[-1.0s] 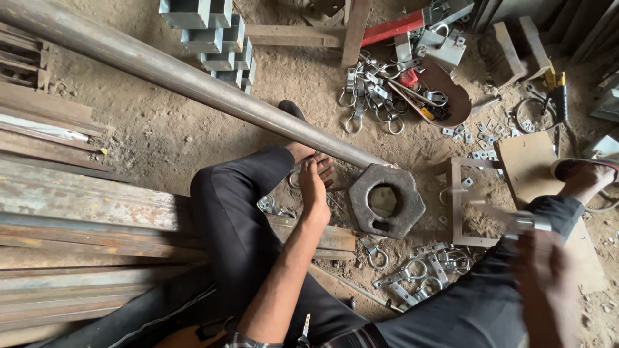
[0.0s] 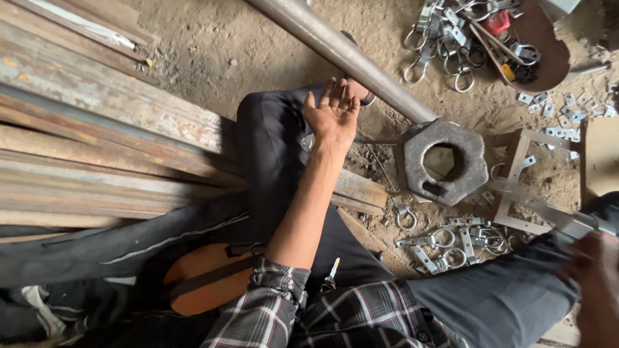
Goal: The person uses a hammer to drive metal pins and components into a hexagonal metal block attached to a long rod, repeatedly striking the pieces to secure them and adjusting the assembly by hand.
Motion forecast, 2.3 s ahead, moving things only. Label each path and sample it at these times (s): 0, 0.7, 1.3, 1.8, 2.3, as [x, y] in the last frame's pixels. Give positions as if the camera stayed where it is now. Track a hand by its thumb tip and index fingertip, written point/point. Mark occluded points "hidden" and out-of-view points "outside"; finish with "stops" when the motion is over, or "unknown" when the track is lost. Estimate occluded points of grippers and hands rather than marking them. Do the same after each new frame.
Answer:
silver metal ring with bracket: [573, 224] [528, 201] outside [525, 190] [612, 223]
left hand: [308, 94]/[334, 80] [306, 96]/[330, 88] [323, 93]/[344, 87] [324, 92]/[344, 88] [329, 93]/[343, 93]
right hand: [567, 229]/[547, 239] [595, 226]/[568, 227] outside/[612, 233] [604, 213]/[576, 219] [593, 222]/[574, 211]

